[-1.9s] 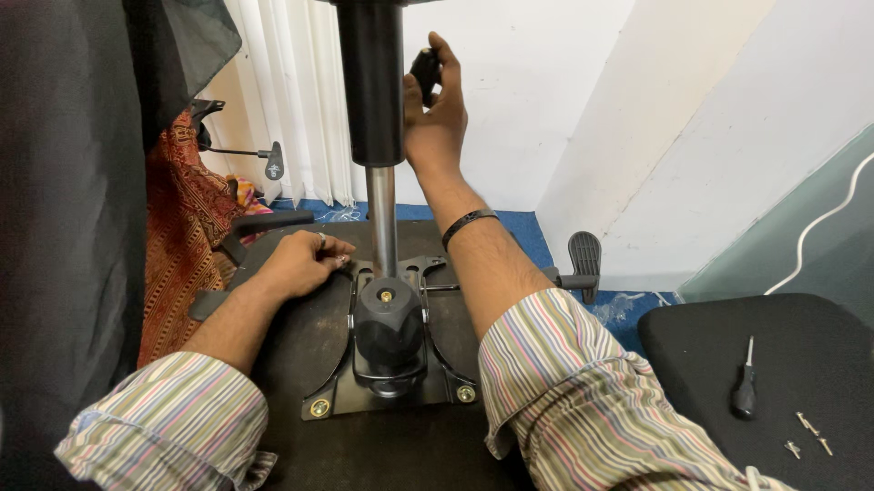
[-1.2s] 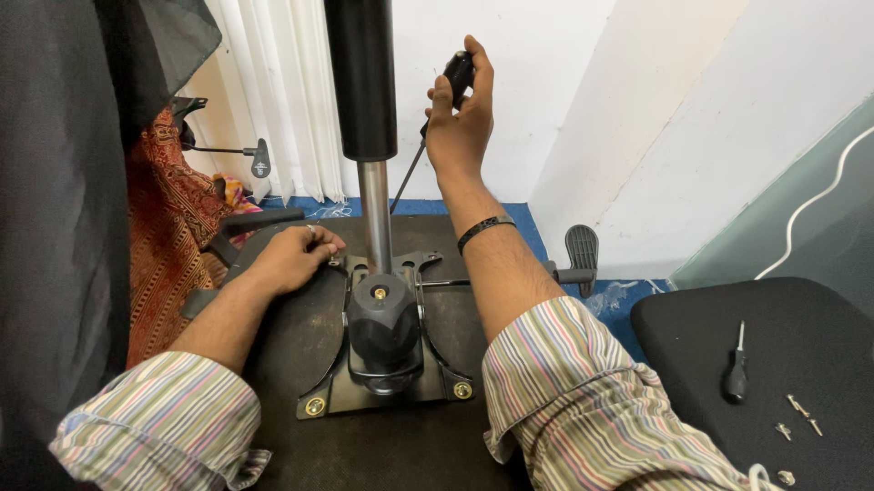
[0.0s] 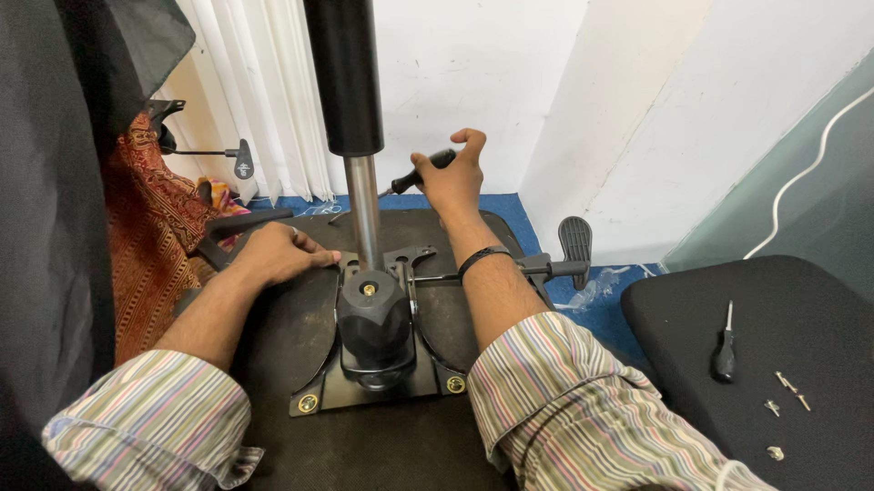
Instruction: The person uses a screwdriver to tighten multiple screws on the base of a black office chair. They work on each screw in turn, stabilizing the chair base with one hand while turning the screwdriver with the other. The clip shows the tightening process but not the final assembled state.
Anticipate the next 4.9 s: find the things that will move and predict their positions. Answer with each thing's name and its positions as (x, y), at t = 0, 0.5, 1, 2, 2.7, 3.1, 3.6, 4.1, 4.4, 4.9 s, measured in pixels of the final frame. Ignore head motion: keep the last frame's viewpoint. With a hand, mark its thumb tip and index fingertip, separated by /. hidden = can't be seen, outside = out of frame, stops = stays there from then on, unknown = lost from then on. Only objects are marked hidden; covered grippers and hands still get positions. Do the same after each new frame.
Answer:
long black-handled screwdriver: (402, 184) (378, 231) (390, 180) (378, 193) (374, 192) (376, 187) (302, 90) (307, 93) (334, 165) (333, 188)
brass screw with washer: (337, 259) hidden hidden hidden hidden hidden (343, 219) (344, 215) (345, 212) hidden
left hand: (332, 260)/(312, 261) (337, 267)/(292, 250) (344, 221)/(332, 232) (334, 228)/(354, 209) (338, 204)/(356, 199) (341, 199)/(361, 192) (339, 202)/(344, 191) (340, 204)/(355, 193) (334, 205)/(344, 195) (333, 205)/(347, 197)
right hand: (415, 160)/(452, 142) (391, 243)/(400, 242) (384, 205)/(386, 210) (367, 212)/(371, 224) (354, 209)/(359, 219) (363, 202)/(365, 214) (351, 218)/(353, 216) (356, 220)/(355, 212) (360, 214)/(373, 192) (350, 216)/(356, 186)

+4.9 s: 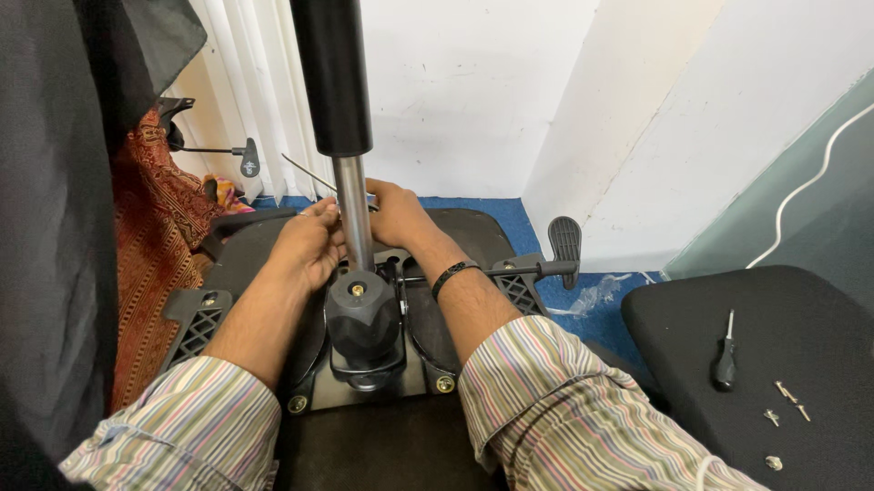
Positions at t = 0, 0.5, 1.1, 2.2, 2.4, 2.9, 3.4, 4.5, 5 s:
long black-handled screwdriver: (332, 188) (339, 193) (376, 197) (480, 209) (489, 209) (469, 211) (374, 204) (589, 195) (537, 251)
left hand: (332, 205)/(345, 197) (330, 189)/(349, 206) (391, 189)/(398, 195) (507, 210)/(502, 209) (516, 209)/(510, 208) (489, 200)/(490, 208) (353, 198)/(358, 185) (429, 270)/(429, 264) (494, 389)/(510, 343)
right hand: (349, 216)/(355, 186) (350, 218)/(362, 208) (500, 155)/(503, 158) (794, 395)/(791, 404) (791, 408)/(792, 420) (815, 403)/(831, 400) (619, 212)/(628, 219) (762, 10)/(716, 62) (610, 72)/(580, 120)

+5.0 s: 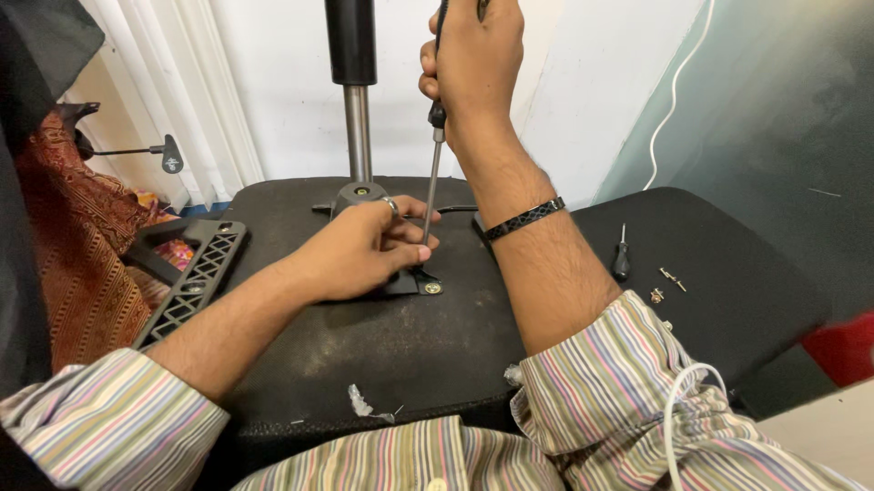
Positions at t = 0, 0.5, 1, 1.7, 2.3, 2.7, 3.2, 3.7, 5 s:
long black-handled screwdriver: (438, 128) (425, 151) (424, 164) (417, 165) (424, 158) (412, 168) (397, 165) (400, 160) (411, 152)
brass screw with washer: (433, 288) (433, 288) (421, 288) (417, 288) (417, 289) (420, 288) (422, 290) (422, 288) (406, 281)
left hand: (423, 253)/(433, 222) (411, 257)/(422, 246) (420, 257)/(422, 252) (415, 258)/(416, 254) (416, 260)/(414, 256) (417, 260)/(414, 261) (421, 262)/(411, 258) (419, 264)/(406, 263) (307, 110)/(344, 154)
right hand: outside/(452, 18) (432, 7)/(426, 29) (420, 15)/(422, 35) (406, 24)/(409, 40) (435, 23)/(419, 57) (398, 32)/(396, 65) (372, 20)/(363, 52) (364, 20)/(367, 47) (422, 40)/(406, 24)

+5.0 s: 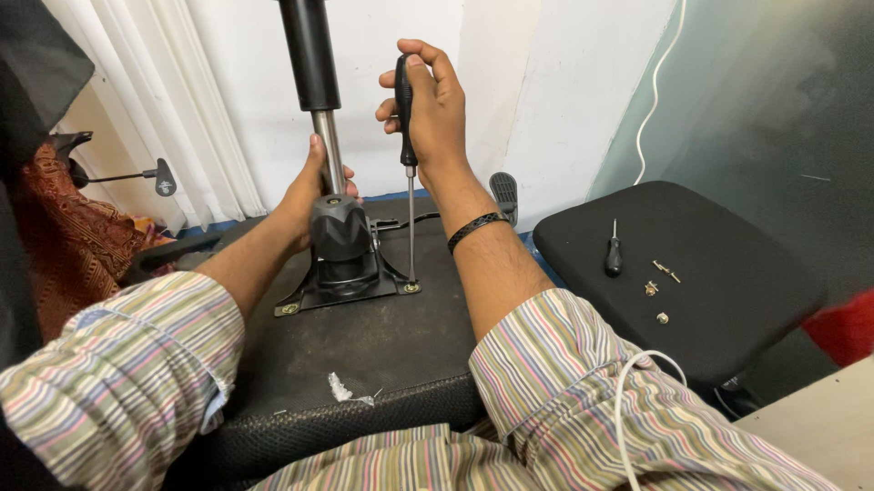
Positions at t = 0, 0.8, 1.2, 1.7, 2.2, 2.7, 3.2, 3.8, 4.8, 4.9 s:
right hand: (413, 63)/(397, 50) (421, 56)/(418, 44) (409, 48)/(408, 35) (407, 52)/(394, 50) (430, 41)/(399, 54) (433, 39)/(412, 64) (426, 41)/(413, 46) (405, 49)/(408, 41) (403, 51)/(412, 35) (419, 46)/(410, 30)

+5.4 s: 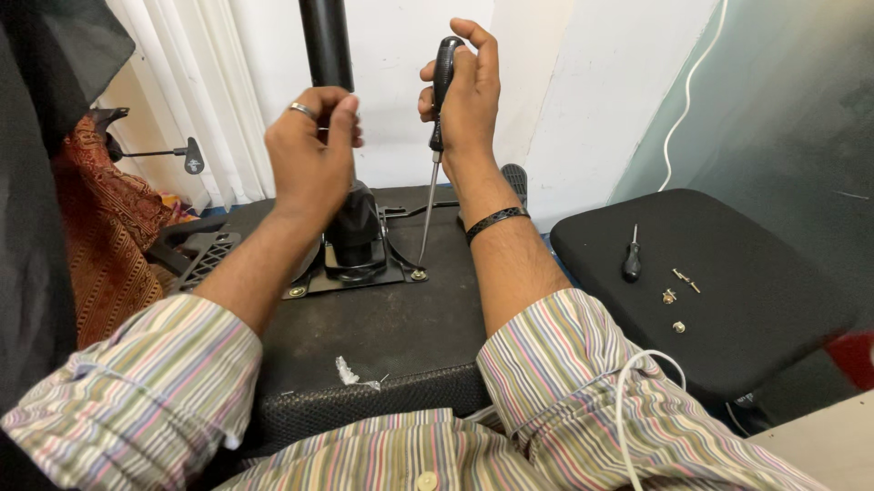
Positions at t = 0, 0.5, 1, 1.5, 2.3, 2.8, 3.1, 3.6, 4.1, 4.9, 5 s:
long black-handled screwdriver: (437, 153) (424, 151) (413, 148) (414, 148) (421, 144) (420, 145) (428, 146) stops
left hand: (345, 105)/(346, 107) (419, 240)/(428, 234) (412, 236)/(424, 227) (420, 227)/(421, 220) (420, 238)/(417, 222) (416, 226)/(432, 236) (410, 217)/(429, 231) (413, 226)/(429, 236) stops
right hand: (461, 50)/(449, 29) (441, 40)/(423, 22) (398, 51)/(404, 17) (405, 38)/(398, 9) (429, 40)/(430, 9) (408, 49)/(427, 15) (427, 52)/(435, 31) (428, 38)/(436, 21) (449, 37)/(426, 54) (444, 32)/(433, 28) (460, 44)/(456, 25)

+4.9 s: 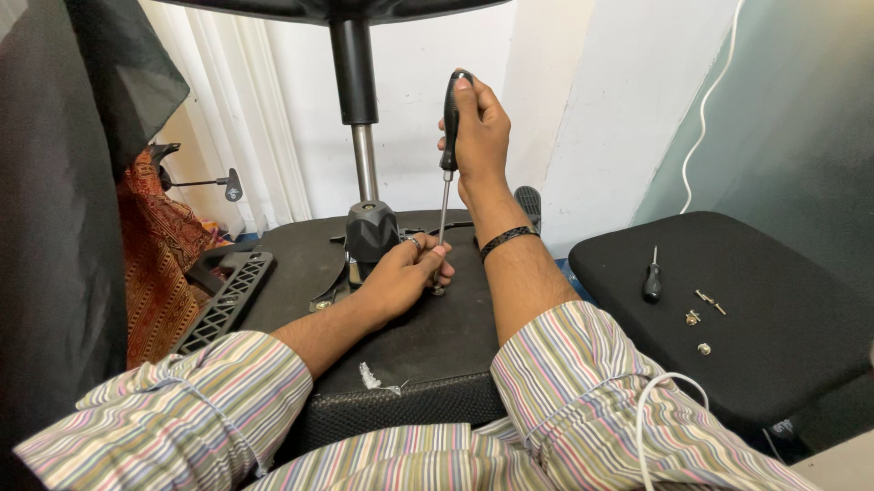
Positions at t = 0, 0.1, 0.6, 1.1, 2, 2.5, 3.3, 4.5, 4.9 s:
right hand: (459, 75)/(450, 72) (473, 85)/(470, 68) (455, 79)/(450, 77) (467, 83)/(458, 68) (450, 84)/(459, 72) (448, 79)/(455, 56) (474, 77)/(455, 62) (456, 81)/(454, 62) (469, 77)/(463, 56)

